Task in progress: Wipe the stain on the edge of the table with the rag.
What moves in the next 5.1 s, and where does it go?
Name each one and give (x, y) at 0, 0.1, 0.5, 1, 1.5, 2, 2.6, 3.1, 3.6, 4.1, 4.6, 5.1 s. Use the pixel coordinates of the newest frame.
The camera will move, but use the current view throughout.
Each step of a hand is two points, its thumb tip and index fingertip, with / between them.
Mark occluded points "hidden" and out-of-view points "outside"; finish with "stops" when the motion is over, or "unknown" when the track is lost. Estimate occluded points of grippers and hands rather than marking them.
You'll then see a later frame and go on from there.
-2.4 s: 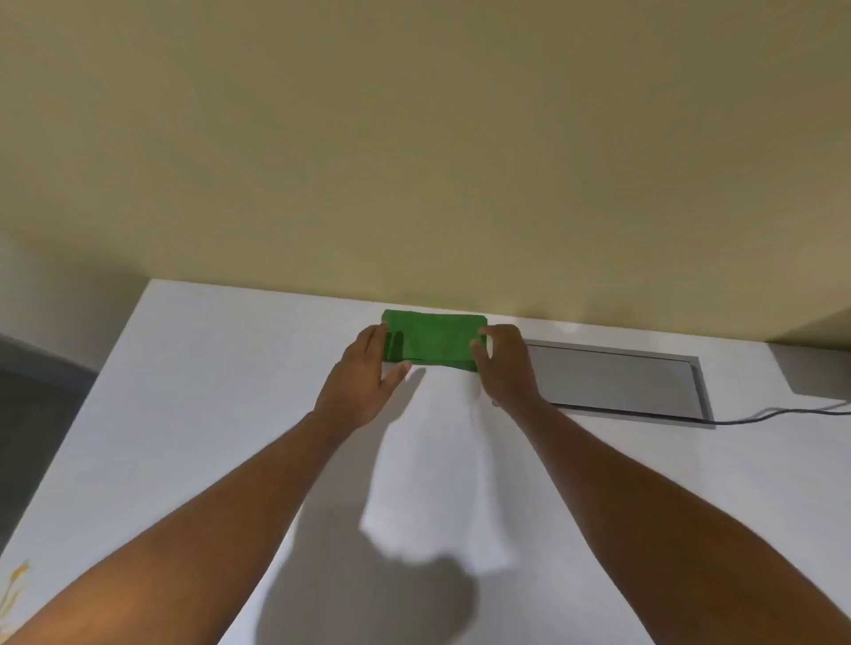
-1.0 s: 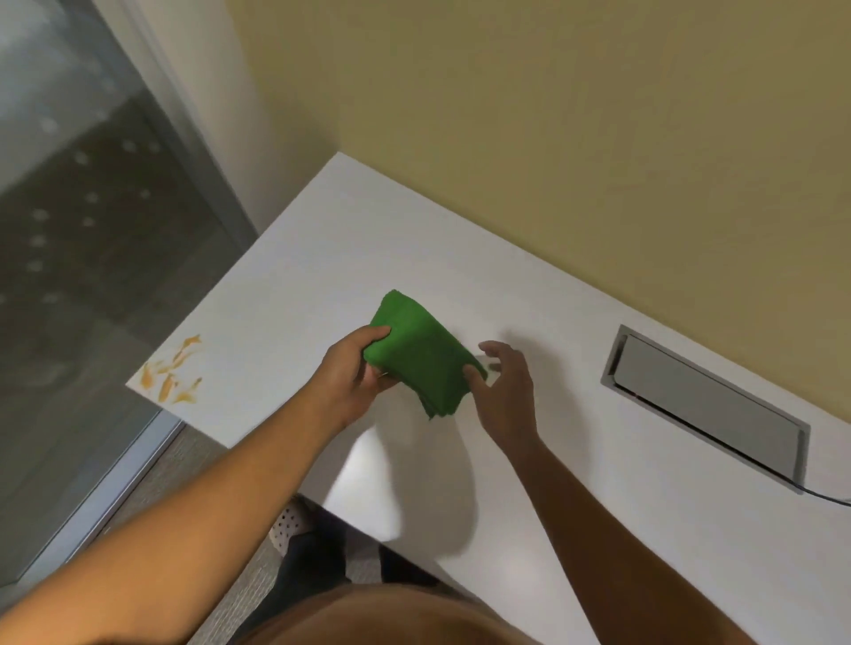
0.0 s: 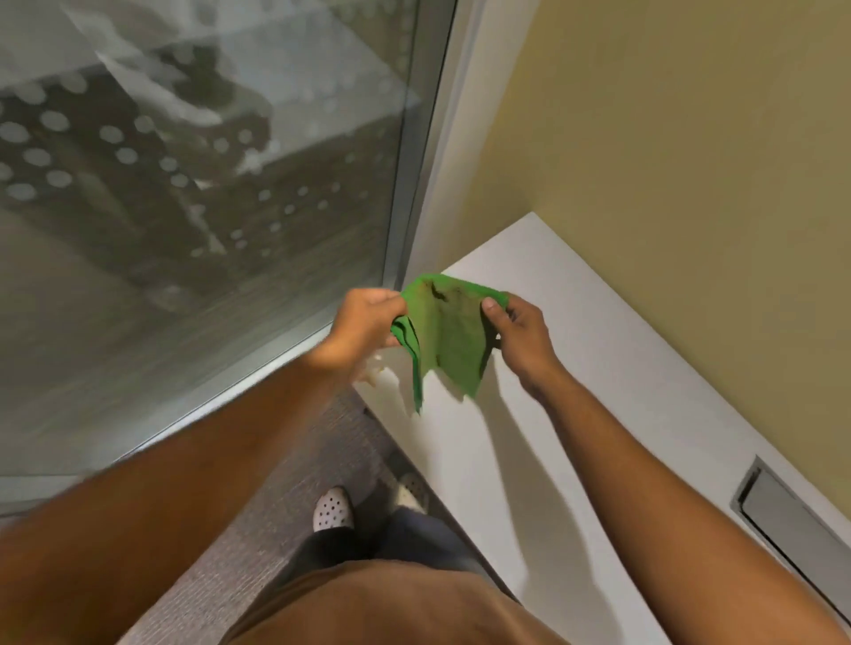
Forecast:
green rag: (448, 332) (447, 305) (447, 324) (435, 356) (418, 347) (415, 375) (408, 381) (353, 345) (394, 379) (384, 335) (377, 352) (357, 369)
left hand: (400, 312)/(414, 320) (397, 290)/(408, 297) (402, 349)/(414, 346) (401, 436)/(363, 413) (414, 423)/(378, 409) (418, 421)/(370, 418) (418, 424)/(369, 430) (421, 429)/(373, 439) (419, 434)/(377, 445) stops
right hand: (489, 303)/(477, 307) (496, 287)/(486, 290) (500, 360)/(490, 355) (419, 383)/(418, 348) (390, 352)/(377, 327) (397, 382)/(375, 361) (394, 404)/(375, 367) (323, 341)/(316, 333) (393, 394)/(366, 375) (363, 336)/(361, 329) (361, 363)/(347, 337) (356, 383)/(327, 371)

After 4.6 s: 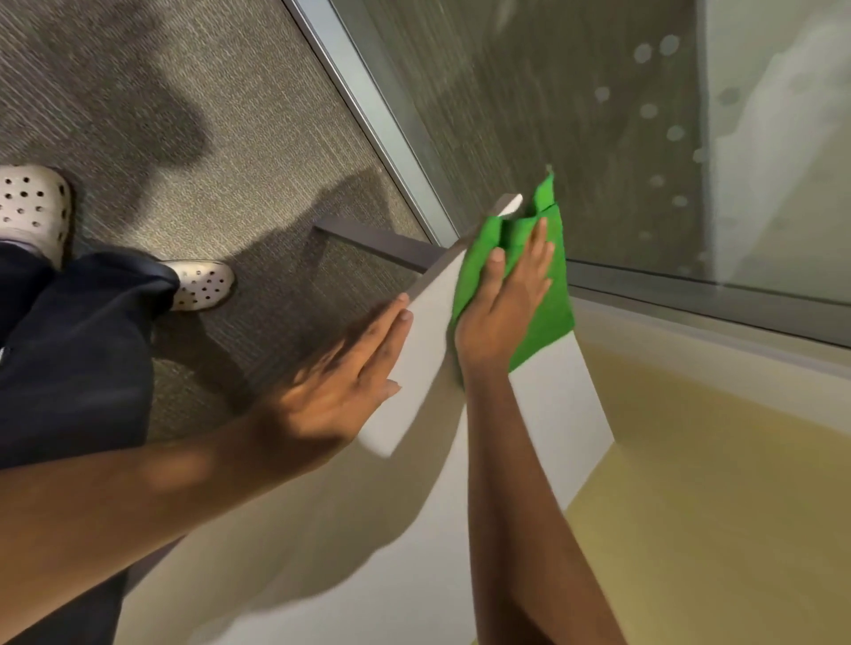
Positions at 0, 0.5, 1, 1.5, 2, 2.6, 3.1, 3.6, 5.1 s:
green rag: (516, 279) (507, 252) (495, 228) (489, 237) (482, 254) (478, 251) (477, 238) (488, 242) (474, 274)
left hand: (389, 368)/(387, 303) (392, 368)/(387, 303) (386, 368)/(389, 306) (386, 376)/(388, 309) (384, 376)/(381, 332) (378, 416)/(407, 362) (380, 438)/(415, 372) (383, 447)/(419, 375) (380, 436)/(405, 390)
right hand: (505, 256)/(537, 230) (482, 250)/(499, 199) (490, 190)/(500, 212) (449, 248)/(448, 234) (445, 286)/(426, 251) (458, 242)/(453, 211) (469, 220)/(479, 213) (480, 214)/(543, 185) (420, 270)/(482, 229)

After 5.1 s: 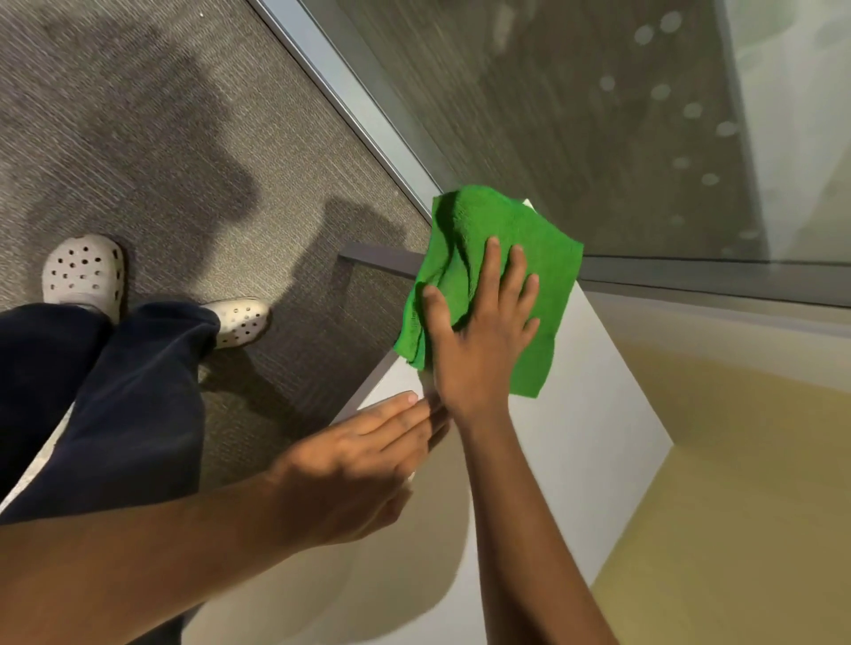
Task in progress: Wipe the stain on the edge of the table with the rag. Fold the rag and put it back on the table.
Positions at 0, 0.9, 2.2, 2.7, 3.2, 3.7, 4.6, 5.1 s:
green rag: (487, 286) (510, 278) (493, 326) (540, 336) (701, 513) (536, 454) (507, 467) outside
left hand: (408, 460)/(429, 410) (404, 474)/(438, 409) (561, 294)/(571, 284) (634, 356)/(624, 348) (750, 422)/(755, 421) (557, 365)/(568, 387) (536, 433)/(529, 388) outside
right hand: (431, 288)/(489, 239) (489, 275)/(519, 238) (520, 416)/(527, 418) (539, 417)/(556, 414) (669, 600)/(681, 600) (464, 525)/(481, 519) (510, 523)/(492, 528) outside

